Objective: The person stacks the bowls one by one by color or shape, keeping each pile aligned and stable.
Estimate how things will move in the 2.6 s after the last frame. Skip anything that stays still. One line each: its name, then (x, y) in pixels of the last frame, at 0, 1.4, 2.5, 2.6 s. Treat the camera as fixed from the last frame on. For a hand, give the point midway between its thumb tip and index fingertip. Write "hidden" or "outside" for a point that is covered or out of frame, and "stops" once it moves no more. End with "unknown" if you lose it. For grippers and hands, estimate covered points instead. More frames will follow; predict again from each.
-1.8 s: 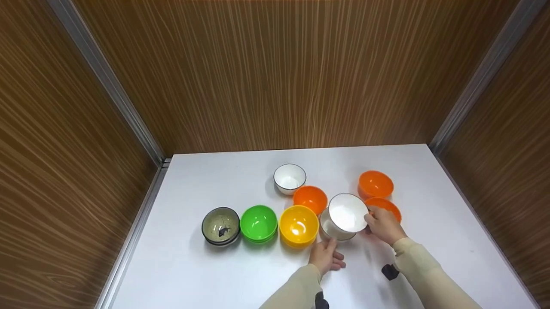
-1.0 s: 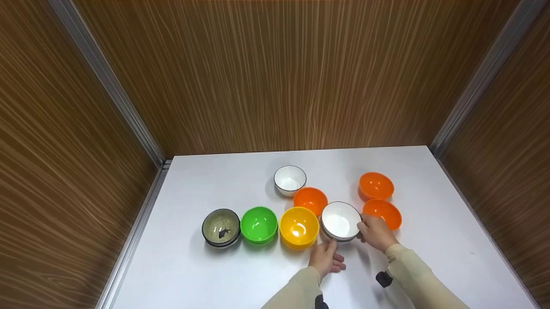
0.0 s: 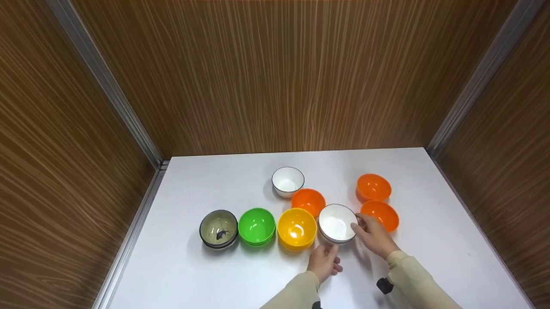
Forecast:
left hand: (341, 244) (337, 245) (291, 188) (289, 187)
right hand: (357, 217) (348, 224) (350, 230) (349, 230)

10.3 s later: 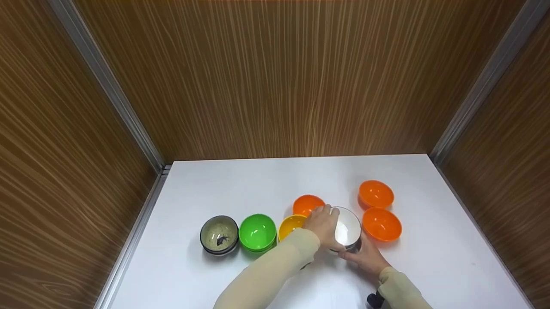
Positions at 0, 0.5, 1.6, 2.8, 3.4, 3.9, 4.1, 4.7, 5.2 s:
orange bowl: (382, 225) (382, 225) (382, 225) (383, 226) (380, 237) (377, 241) stops
left hand: (345, 229) (345, 231) (374, 254) (376, 257) (372, 250) stops
right hand: (348, 235) (348, 234) (377, 258) (404, 221) (397, 226) (390, 226) (390, 226) (387, 218) (393, 205)

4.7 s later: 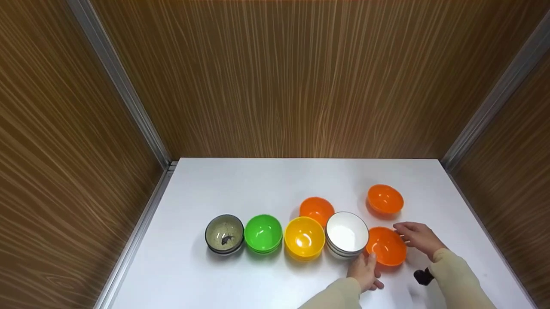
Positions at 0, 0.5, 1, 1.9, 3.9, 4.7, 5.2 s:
orange bowl: (385, 200) (385, 200) (385, 200) (385, 200) hidden (392, 226) (390, 235)
right hand: (397, 224) (403, 211) stops

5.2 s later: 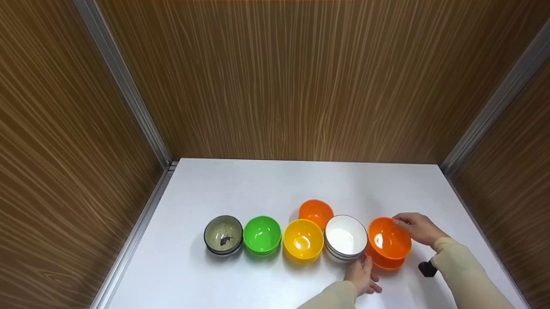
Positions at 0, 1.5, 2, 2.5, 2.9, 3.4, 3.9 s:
right hand: (395, 220) (394, 230) (394, 231) (394, 232) (394, 231) (386, 212) (364, 201)

